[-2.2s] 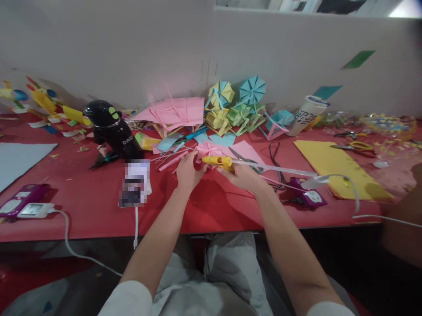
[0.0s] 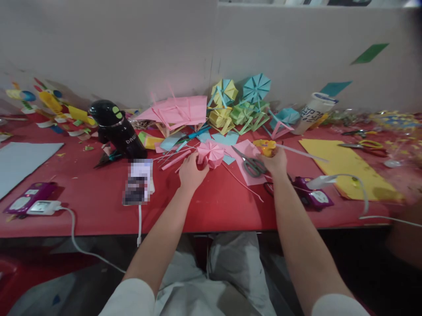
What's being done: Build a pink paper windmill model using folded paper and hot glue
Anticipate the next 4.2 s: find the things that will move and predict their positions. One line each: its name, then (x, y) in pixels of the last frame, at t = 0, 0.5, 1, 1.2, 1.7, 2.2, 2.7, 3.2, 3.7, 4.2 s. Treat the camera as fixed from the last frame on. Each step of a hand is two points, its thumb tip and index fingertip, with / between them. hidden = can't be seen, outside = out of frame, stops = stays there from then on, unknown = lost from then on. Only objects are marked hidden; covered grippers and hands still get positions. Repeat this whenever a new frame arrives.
left hand: (205, 164)/(200, 156) (205, 165)/(201, 157) (202, 164)/(202, 159) (201, 164)/(202, 158) (200, 163)/(202, 157) (199, 163)/(204, 158) (199, 163)/(203, 160) (196, 159)/(199, 152) (205, 156)/(213, 144) (207, 157)/(210, 155)
right hand: (257, 154)/(267, 152) (222, 162)/(216, 158) (214, 161)/(211, 155) (219, 157)/(219, 150) (218, 158)/(218, 153) (217, 159)/(217, 153) (218, 158)/(218, 154) (221, 153)/(222, 155) (216, 159)/(212, 151) (215, 159)/(210, 158)

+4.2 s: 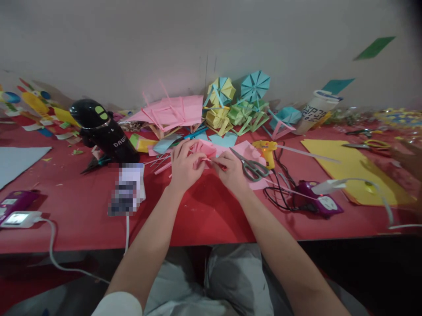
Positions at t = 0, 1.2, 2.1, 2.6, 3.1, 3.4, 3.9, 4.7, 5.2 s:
pink folded paper wheel: (204, 151) (205, 160) (206, 160) (205, 159) (205, 158) stops
left hand: (203, 160)/(206, 158) (191, 163)/(194, 159) (196, 161)/(196, 160) (193, 158)/(194, 156) (189, 158)/(193, 156) (191, 158)/(193, 156) (191, 159)/(193, 156) (192, 158)/(191, 157) (189, 156)/(189, 150)
right hand: (211, 162)/(206, 161) (222, 165)/(213, 162) (221, 164)/(219, 167) (218, 162)/(214, 160) (222, 163)/(215, 159) (221, 165)/(212, 160) (220, 164)/(213, 161) (217, 162)/(214, 155) (217, 160)/(215, 160)

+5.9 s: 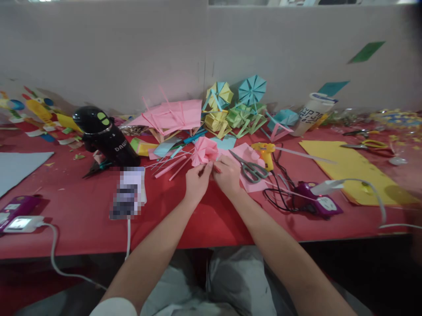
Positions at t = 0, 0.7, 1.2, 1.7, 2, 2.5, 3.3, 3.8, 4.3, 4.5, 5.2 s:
left hand: (211, 163)/(210, 176) (195, 158)/(197, 168) (195, 160)/(195, 169) (198, 160)/(194, 171) (202, 165)/(195, 172) (198, 164)/(192, 175) (200, 168)/(195, 173) (200, 166)/(194, 172) (203, 166)/(196, 172) (199, 166)/(193, 173) (199, 164)/(195, 173)
right hand: (213, 161)/(209, 167) (216, 156)/(218, 158) (216, 156)/(220, 151) (217, 161)/(220, 163) (219, 162)/(221, 168) stops

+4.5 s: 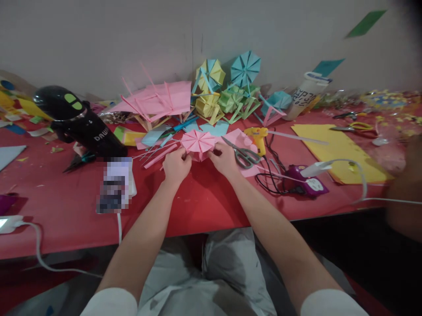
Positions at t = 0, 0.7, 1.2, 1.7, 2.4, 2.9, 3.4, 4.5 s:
pink folded paper wheel: (198, 143) (199, 144) (202, 141) (199, 143) (194, 150) (195, 156) (202, 166) (199, 168)
folded pink paper strip: (158, 158) (158, 158) (158, 158) (158, 158) (158, 158) (158, 158) (164, 150) (176, 135)
left hand: (190, 154)/(184, 162) (190, 153)/(186, 162) (193, 153)/(189, 158) (189, 154)/(186, 161) (184, 145)/(181, 141) (194, 151)/(190, 146) (161, 154)/(165, 147) (177, 140)/(178, 137)
right hand: (209, 153)/(212, 156) (210, 153)/(213, 156) (211, 151)/(217, 156) (209, 154)/(210, 157) (212, 154)/(210, 154) (213, 148)/(206, 143) (205, 150)/(202, 154) (238, 153)/(236, 152)

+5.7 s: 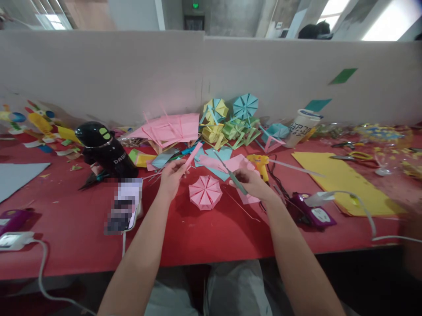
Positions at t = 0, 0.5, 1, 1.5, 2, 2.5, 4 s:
grey-handled scissors: (232, 177) (224, 178) (223, 179) (223, 180) (222, 183) (222, 185) (229, 172)
folded pink paper strip: (191, 157) (199, 155) (206, 157) (206, 158) (201, 161) (201, 162) (191, 164)
left hand: (189, 165)/(187, 162) (195, 166)/(192, 162) (200, 168)/(198, 165) (198, 168)/(197, 161) (203, 163)/(204, 164) (203, 163)/(204, 165) (192, 166)/(191, 162)
right hand: (229, 183)/(232, 179) (223, 186)/(229, 184) (224, 187)/(227, 186) (224, 189)/(227, 189) (224, 190)/(225, 190) (224, 190)/(225, 190) (235, 174)/(234, 171)

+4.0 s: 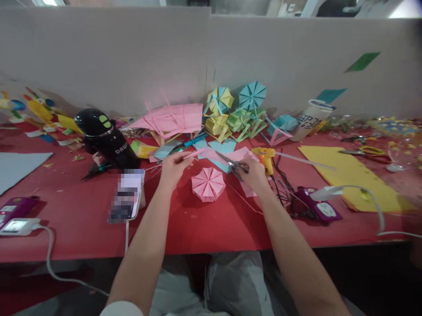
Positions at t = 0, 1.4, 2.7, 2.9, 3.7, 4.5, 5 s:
yellow hot glue gun: (264, 154) (264, 154) (264, 154) (264, 154) (267, 146) (231, 160) (231, 160)
folded pink paper strip: (193, 154) (214, 164) (207, 165) stops
left hand: (194, 157)/(193, 153) (215, 178)/(211, 161) (215, 177)/(207, 149) (216, 177)/(206, 148) (211, 177)/(202, 146) (212, 179)/(199, 144) (212, 178)/(199, 144)
right hand: (238, 167)/(237, 164) (219, 156)/(214, 152) (234, 162)/(236, 164) (260, 168)/(266, 167) (260, 154)/(262, 152) (232, 169)/(231, 174) (232, 169)/(233, 175)

